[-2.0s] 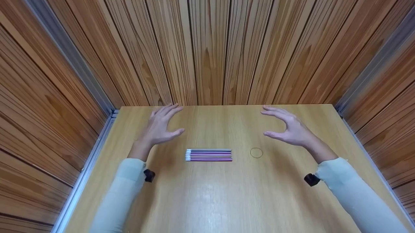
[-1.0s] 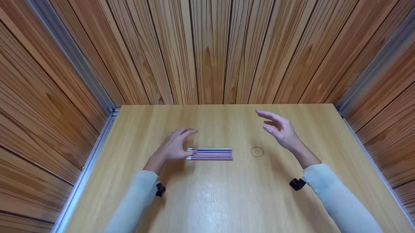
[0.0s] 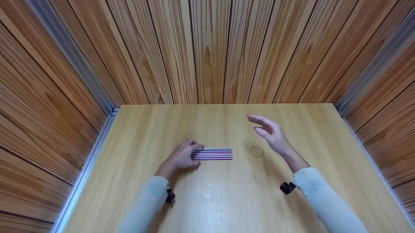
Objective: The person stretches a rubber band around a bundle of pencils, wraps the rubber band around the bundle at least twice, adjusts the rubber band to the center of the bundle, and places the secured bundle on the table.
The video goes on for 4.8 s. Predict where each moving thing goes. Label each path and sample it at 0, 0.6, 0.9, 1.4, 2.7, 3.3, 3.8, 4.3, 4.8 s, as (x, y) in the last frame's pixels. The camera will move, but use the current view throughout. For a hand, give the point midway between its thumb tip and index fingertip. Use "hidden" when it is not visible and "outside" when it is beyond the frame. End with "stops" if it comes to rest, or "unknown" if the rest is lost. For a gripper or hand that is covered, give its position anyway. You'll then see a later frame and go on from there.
bundle of striped pencils: (210, 153) (210, 154) (210, 155) (211, 156) (212, 148) (210, 143) (207, 136) (210, 130) (214, 131)
left hand: (206, 155) (205, 155) (205, 157) (205, 158) (207, 151) (205, 147) (201, 140) (203, 134) (207, 135)
right hand: (256, 124) (246, 132) (245, 132) (246, 133) (247, 130) (250, 127) (250, 126) (244, 130) (241, 133)

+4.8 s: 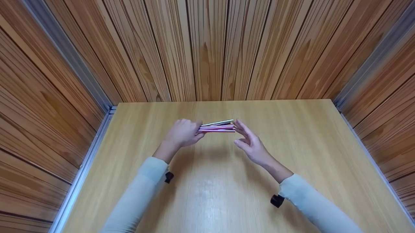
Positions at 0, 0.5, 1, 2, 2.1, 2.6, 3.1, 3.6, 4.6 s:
right hand: (239, 130) (234, 133) (238, 134) (234, 134) (233, 135) (234, 135) (233, 135) (233, 135) (246, 140)

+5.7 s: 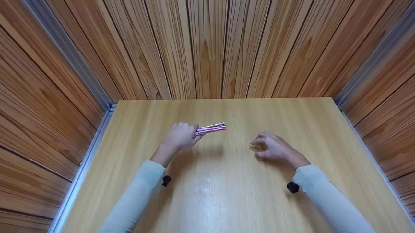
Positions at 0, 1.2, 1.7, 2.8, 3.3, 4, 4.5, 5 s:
tan rubber band: (255, 146) (254, 147) (253, 145) (252, 138) (247, 136) (245, 135) (248, 138) (246, 133)
right hand: (256, 151) (258, 152) (257, 147) (255, 135) (252, 133) (249, 136) (244, 140) (244, 135)

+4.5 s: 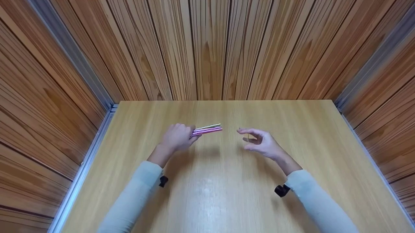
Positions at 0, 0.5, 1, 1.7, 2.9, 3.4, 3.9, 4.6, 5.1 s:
bundle of striped pencils: (202, 130) (204, 128) (215, 130) (221, 137) (222, 150) (213, 138) (209, 127) (211, 120) (212, 119)
tan rubber band: (248, 138) (247, 134) (241, 132) (232, 133) (230, 137) (228, 138) (223, 137) (228, 135) (233, 132)
left hand: (199, 136) (200, 133) (209, 134) (215, 139) (216, 154) (211, 143) (206, 134) (210, 131) (210, 128)
right hand: (244, 141) (244, 136) (237, 134) (228, 135) (226, 131) (224, 140) (221, 150) (227, 137) (233, 131)

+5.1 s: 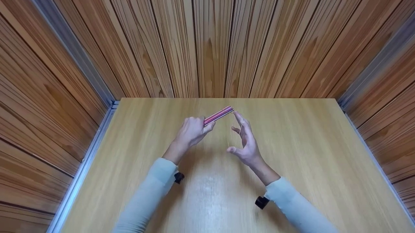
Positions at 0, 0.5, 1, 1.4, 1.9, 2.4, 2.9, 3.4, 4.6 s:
bundle of striped pencils: (214, 117) (214, 120) (219, 130) (223, 139) (222, 139) (220, 141) (215, 125) (214, 119) (218, 118)
tan rubber band: (236, 131) (239, 128) (241, 130) (236, 131) (236, 134) (235, 133) (229, 133) (234, 131) (245, 125)
left hand: (213, 126) (212, 125) (215, 134) (220, 142) (220, 143) (220, 144) (213, 131) (214, 128) (216, 123)
right hand: (236, 130) (239, 127) (234, 128) (230, 132) (230, 134) (230, 136) (227, 142) (230, 138) (245, 120)

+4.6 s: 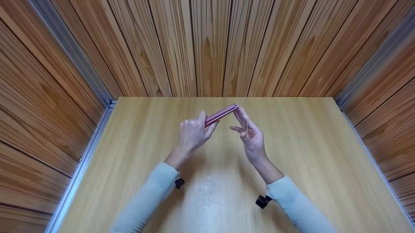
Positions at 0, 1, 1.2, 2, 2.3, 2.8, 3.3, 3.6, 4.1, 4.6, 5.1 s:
bundle of striped pencils: (216, 116) (217, 127) (216, 129) (220, 131) (217, 132) (219, 134) (222, 127) (220, 128) (218, 124) (223, 128) (221, 125)
tan rubber band: (243, 124) (239, 128) (238, 129) (233, 131) (230, 131) (233, 134) (241, 126) stops
left hand: (214, 122) (212, 129) (212, 130) (215, 134) (214, 134) (215, 136) (213, 128) stops
right hand: (243, 118) (234, 129) (233, 132) (236, 131) (235, 133) (237, 136) (245, 128) (244, 128) (245, 126) (241, 129) (244, 127)

